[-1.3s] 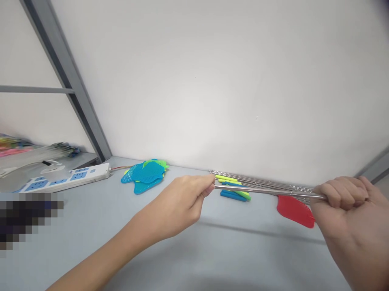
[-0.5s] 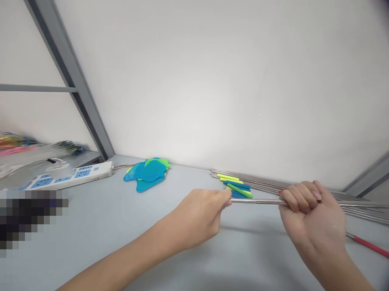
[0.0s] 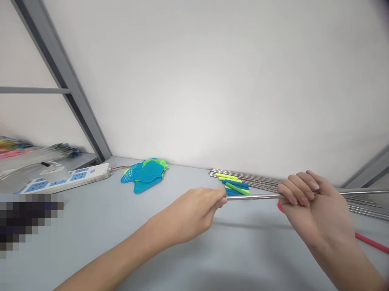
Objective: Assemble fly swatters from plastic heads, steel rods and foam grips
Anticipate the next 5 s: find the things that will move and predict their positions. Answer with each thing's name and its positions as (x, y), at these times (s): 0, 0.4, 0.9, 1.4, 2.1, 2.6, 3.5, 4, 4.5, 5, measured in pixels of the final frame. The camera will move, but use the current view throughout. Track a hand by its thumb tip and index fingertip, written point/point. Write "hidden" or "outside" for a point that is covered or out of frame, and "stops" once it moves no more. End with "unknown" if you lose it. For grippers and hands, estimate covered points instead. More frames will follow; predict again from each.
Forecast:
telescopic steel rod: (301, 196) (292, 189) (291, 189) (292, 194) (291, 197) (291, 200) (295, 205) (295, 199) (290, 201) (286, 201)
left hand: (219, 202)/(213, 213) (209, 190)/(203, 203) (216, 194)/(204, 208) (205, 198)/(203, 211) (211, 198)/(207, 215) (210, 205)/(209, 219) (211, 211)/(215, 224) (225, 203)/(224, 225) (223, 200)/(211, 220) (221, 197)/(207, 217)
right hand: (306, 175)/(318, 191) (314, 176)/(330, 185) (324, 176)/(343, 183) (315, 179)/(332, 190) (319, 181)/(333, 195) (320, 182)/(330, 198) (305, 185)/(313, 202) (324, 178)/(341, 191) (316, 180)/(329, 196) (312, 183)/(325, 198)

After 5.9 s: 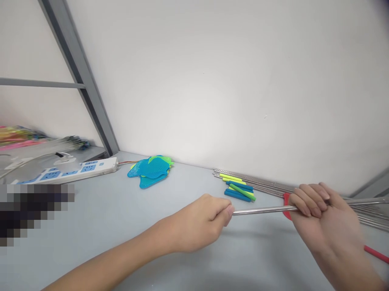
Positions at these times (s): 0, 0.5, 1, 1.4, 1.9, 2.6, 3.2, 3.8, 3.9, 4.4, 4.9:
telescopic steel rod: (292, 208) (289, 205) (289, 191) (288, 191) (278, 190) (281, 184) (282, 187) (288, 189) (294, 190) (302, 197) (299, 199)
left hand: (230, 207)/(219, 229) (230, 203)/(226, 224) (217, 178)/(212, 195) (215, 176)/(203, 192) (213, 176)/(207, 194) (202, 167)/(194, 181) (210, 175)/(198, 189) (221, 184)/(205, 196) (224, 188)/(208, 200) (233, 207)/(218, 219) (231, 209)/(215, 221)
right hand: (317, 187)/(330, 201) (315, 185)/(332, 199) (313, 186)/(336, 189) (308, 188)/(328, 192) (314, 186)/(334, 188) (313, 186)/(332, 192) (315, 186)/(332, 191) (326, 185)/(344, 189) (331, 184)/(352, 189) (345, 181)/(366, 190) (347, 181)/(366, 194)

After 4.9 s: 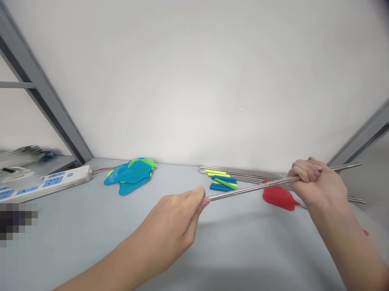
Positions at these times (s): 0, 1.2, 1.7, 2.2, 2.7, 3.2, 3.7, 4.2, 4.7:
telescopic steel rod: (267, 184) (278, 186) (277, 187) (274, 191) (275, 193) (266, 198) (253, 190) (257, 185) (261, 191)
left hand: (206, 203)/(191, 217) (204, 193)/(192, 207) (201, 193)/(187, 209) (205, 196)/(189, 210) (208, 198)/(196, 216) (214, 208)/(202, 226) (210, 199)/(203, 220) (207, 193)/(204, 214) (209, 210)/(202, 232)
right hand: (307, 163)/(321, 172) (335, 162)/(344, 178) (313, 165)/(318, 181) (306, 168)/(312, 186) (301, 170)/(306, 188) (282, 175)/(284, 193) (268, 169)/(277, 179) (296, 163)/(308, 166) (296, 164)/(309, 166)

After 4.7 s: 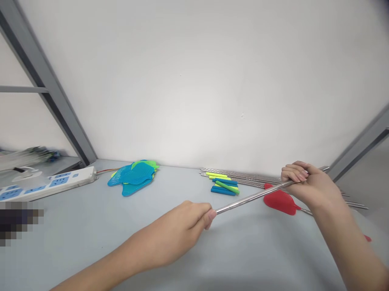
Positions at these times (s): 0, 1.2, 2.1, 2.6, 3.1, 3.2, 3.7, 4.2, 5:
telescopic steel rod: (261, 194) (254, 206) (248, 209) (259, 206) (271, 210) (269, 209) (263, 210) (261, 214) (265, 208)
left hand: (212, 212)/(204, 233) (223, 219)/(213, 245) (222, 217)/(217, 243) (225, 216)/(222, 242) (228, 220)/(221, 248) (228, 218)/(219, 244) (219, 210)/(208, 233) (224, 219)/(216, 248) (228, 222)/(222, 238)
right hand: (297, 168)/(308, 170) (282, 171)/(285, 179) (267, 178)/(270, 190) (305, 161)/(312, 169) (329, 166)/(340, 187) (329, 167)/(338, 189) (319, 180)/(324, 204) (314, 174)/(322, 198) (322, 167)/(333, 189)

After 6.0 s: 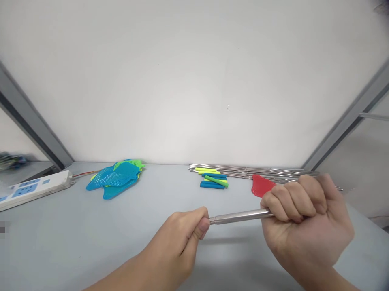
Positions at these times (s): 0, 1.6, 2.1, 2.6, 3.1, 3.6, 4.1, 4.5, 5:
telescopic steel rod: (249, 215) (229, 197) (222, 193) (212, 185) (215, 196) (216, 216) (194, 198) (171, 195) (170, 203)
left hand: (208, 223)/(197, 245) (210, 212)/(204, 230) (209, 208)/(202, 223) (205, 199)/(202, 216) (208, 204)/(211, 216) (204, 216)/(204, 241) (186, 201)/(189, 223) (170, 188)/(177, 189) (173, 195)/(182, 192)

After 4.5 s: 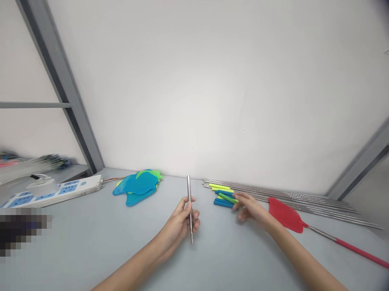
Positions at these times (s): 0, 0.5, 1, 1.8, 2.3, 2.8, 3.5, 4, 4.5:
telescopic steel rod: (190, 209) (189, 216) (203, 226) (207, 209) (208, 209) (208, 208) (208, 207) (208, 206) (212, 199)
green plastic swatter head: (153, 173) (153, 173) (153, 173) (153, 173) (153, 173) (155, 175) (150, 170) (169, 173) (184, 196)
blue plastic swatter head: (142, 183) (142, 183) (142, 183) (142, 183) (142, 183) (142, 183) (136, 182) (117, 197) (117, 197)
left hand: (191, 201)/(196, 203) (193, 209)/(201, 206) (197, 230)/(206, 228) (172, 197)/(174, 189) (163, 187)/(163, 178) (165, 185)/(166, 182) (164, 181)/(161, 170) (166, 187)/(179, 174) (173, 214)/(196, 207)
right hand: (238, 195)/(234, 196) (231, 197)/(225, 197) (216, 220)/(213, 227) (222, 212)/(214, 217) (223, 212)/(215, 217) (223, 211)/(215, 215) (223, 211)/(215, 215) (223, 210)/(215, 215) (227, 207)/(218, 207)

